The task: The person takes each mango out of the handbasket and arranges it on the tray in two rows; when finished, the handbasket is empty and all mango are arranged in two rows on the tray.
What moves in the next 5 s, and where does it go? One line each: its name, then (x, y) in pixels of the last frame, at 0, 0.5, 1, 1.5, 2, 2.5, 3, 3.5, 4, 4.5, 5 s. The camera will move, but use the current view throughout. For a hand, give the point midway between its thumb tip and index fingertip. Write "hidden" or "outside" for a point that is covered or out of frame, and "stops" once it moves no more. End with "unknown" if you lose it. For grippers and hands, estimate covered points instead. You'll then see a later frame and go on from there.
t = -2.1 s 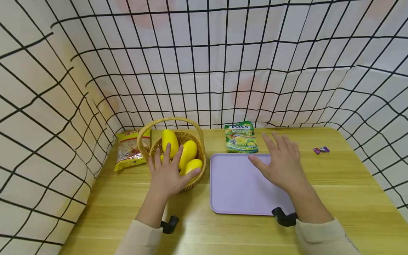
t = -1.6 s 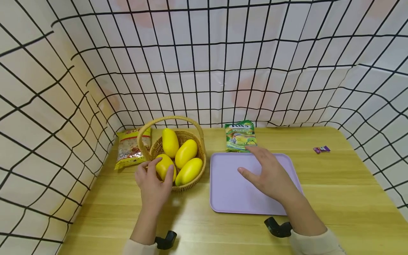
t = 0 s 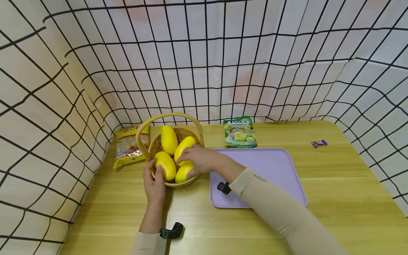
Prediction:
yellow mango: (186, 171) (185, 171) (185, 171) (184, 167) (194, 160) (231, 159) (227, 152) (217, 159) (217, 157) stops
right hand: (184, 171) (185, 172) (186, 172) (184, 167) (198, 150) (235, 144) (233, 140) (219, 149) stops

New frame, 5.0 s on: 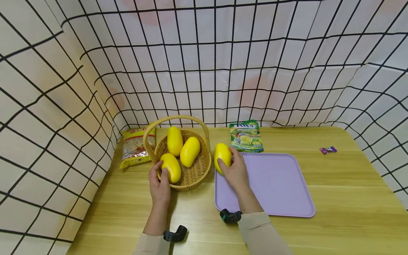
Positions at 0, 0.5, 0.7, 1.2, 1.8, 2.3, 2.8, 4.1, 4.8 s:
yellow mango: (171, 168) (171, 168) (171, 168) (171, 168) (171, 168) (171, 166) (170, 166) (170, 166) (181, 161)
right hand: (226, 153) (226, 153) (226, 153) (220, 151) (177, 165) (172, 162) (171, 162) (171, 163) (184, 157)

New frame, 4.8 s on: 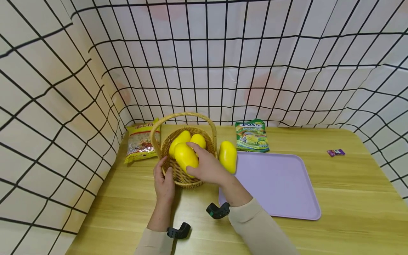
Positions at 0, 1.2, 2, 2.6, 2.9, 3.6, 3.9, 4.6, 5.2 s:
yellow mango: (186, 159) (260, 151) (280, 156) (278, 160) stops
right hand: (190, 155) (259, 146) (285, 148) (283, 150) (284, 151) (285, 152) (285, 152) (285, 153) (289, 148)

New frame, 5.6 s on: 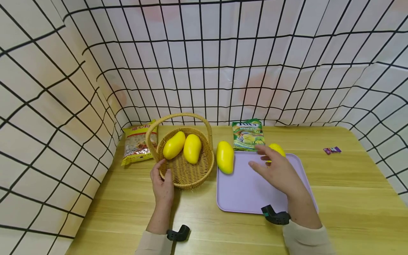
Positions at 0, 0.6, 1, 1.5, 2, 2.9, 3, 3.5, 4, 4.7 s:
yellow mango: (192, 148) (192, 148) (191, 147) (191, 146) (191, 146) (191, 144) (190, 143) (181, 149) (209, 166) (224, 184)
right hand: (254, 154) (200, 158) (193, 146) (192, 143) (193, 143) (195, 142) (194, 141) (186, 149) (207, 162) (222, 177)

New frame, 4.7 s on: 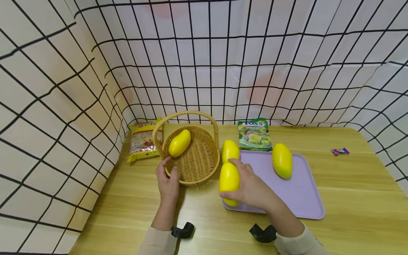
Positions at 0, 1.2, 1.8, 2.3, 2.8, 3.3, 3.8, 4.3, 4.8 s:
yellow mango: (229, 183) (234, 191) (233, 192) (233, 191) (229, 182) stops
right hand: (227, 176) (228, 183) (228, 183) (228, 182) (225, 177) (196, 173) (186, 143) (184, 132) (181, 134)

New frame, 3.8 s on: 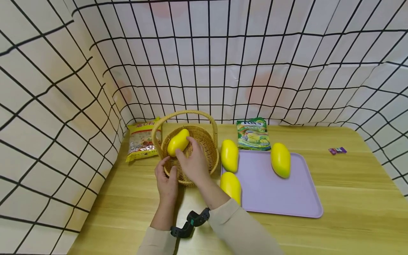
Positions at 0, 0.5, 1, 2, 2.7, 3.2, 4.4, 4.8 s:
yellow mango: (178, 142) (178, 142) (178, 143) (177, 143) (177, 141) (180, 138) (247, 166) (278, 179)
right hand: (185, 142) (183, 131) (180, 134) (180, 136) (180, 133) (183, 133) (250, 158) (284, 163)

